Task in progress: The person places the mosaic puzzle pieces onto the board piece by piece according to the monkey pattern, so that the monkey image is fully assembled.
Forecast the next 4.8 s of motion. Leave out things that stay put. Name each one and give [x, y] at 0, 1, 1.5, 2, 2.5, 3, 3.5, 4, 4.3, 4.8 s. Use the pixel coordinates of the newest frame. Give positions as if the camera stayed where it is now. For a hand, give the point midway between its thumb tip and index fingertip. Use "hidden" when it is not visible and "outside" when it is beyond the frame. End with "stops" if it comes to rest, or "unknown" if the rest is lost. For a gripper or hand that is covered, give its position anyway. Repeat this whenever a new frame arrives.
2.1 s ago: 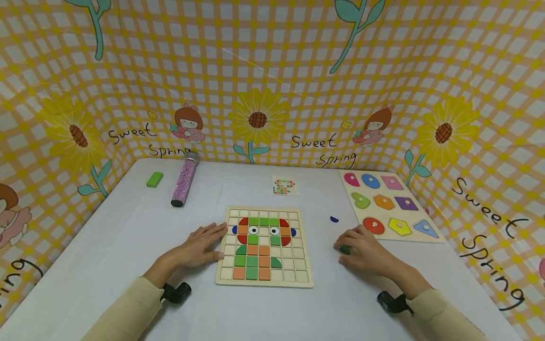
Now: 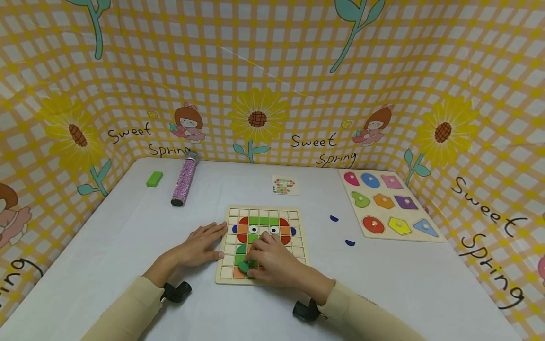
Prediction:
green quarter-circle puzzle piece: [244, 268] [226, 271] stops
blue semicircle puzzle piece: [350, 243] [350, 243] [350, 243] [350, 243] [350, 243] [348, 242] [348, 241] [347, 241] [327, 239] [271, 247]
right hand: [262, 266] [245, 270] [247, 266] [307, 246] [357, 249] [363, 247] [359, 241] [357, 241] [339, 240] [285, 247]

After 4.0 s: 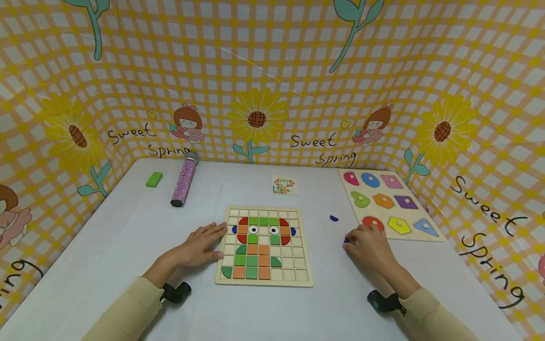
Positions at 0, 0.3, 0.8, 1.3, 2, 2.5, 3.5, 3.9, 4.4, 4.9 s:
blue semicircle puzzle piece: [347, 241] [327, 239] [271, 247] [239, 254] [228, 259] stops
right hand: [357, 241] [339, 239] [284, 247] [252, 254] [243, 258] [242, 263] [324, 229] [345, 227] [347, 222] [341, 217]

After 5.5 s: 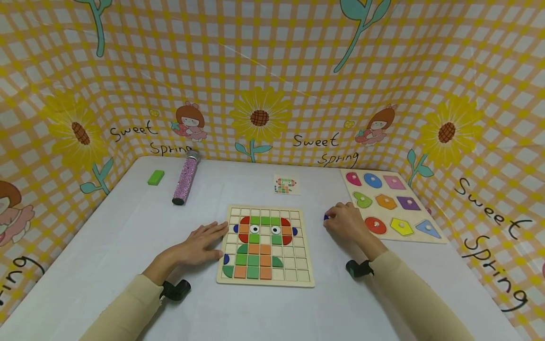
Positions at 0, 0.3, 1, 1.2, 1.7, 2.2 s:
blue semicircle puzzle piece: [326, 218] [312, 224] [264, 240] [248, 243] [232, 245] [230, 247]
right hand: [338, 219] [325, 225] [278, 241] [262, 244] [245, 246] [248, 247]

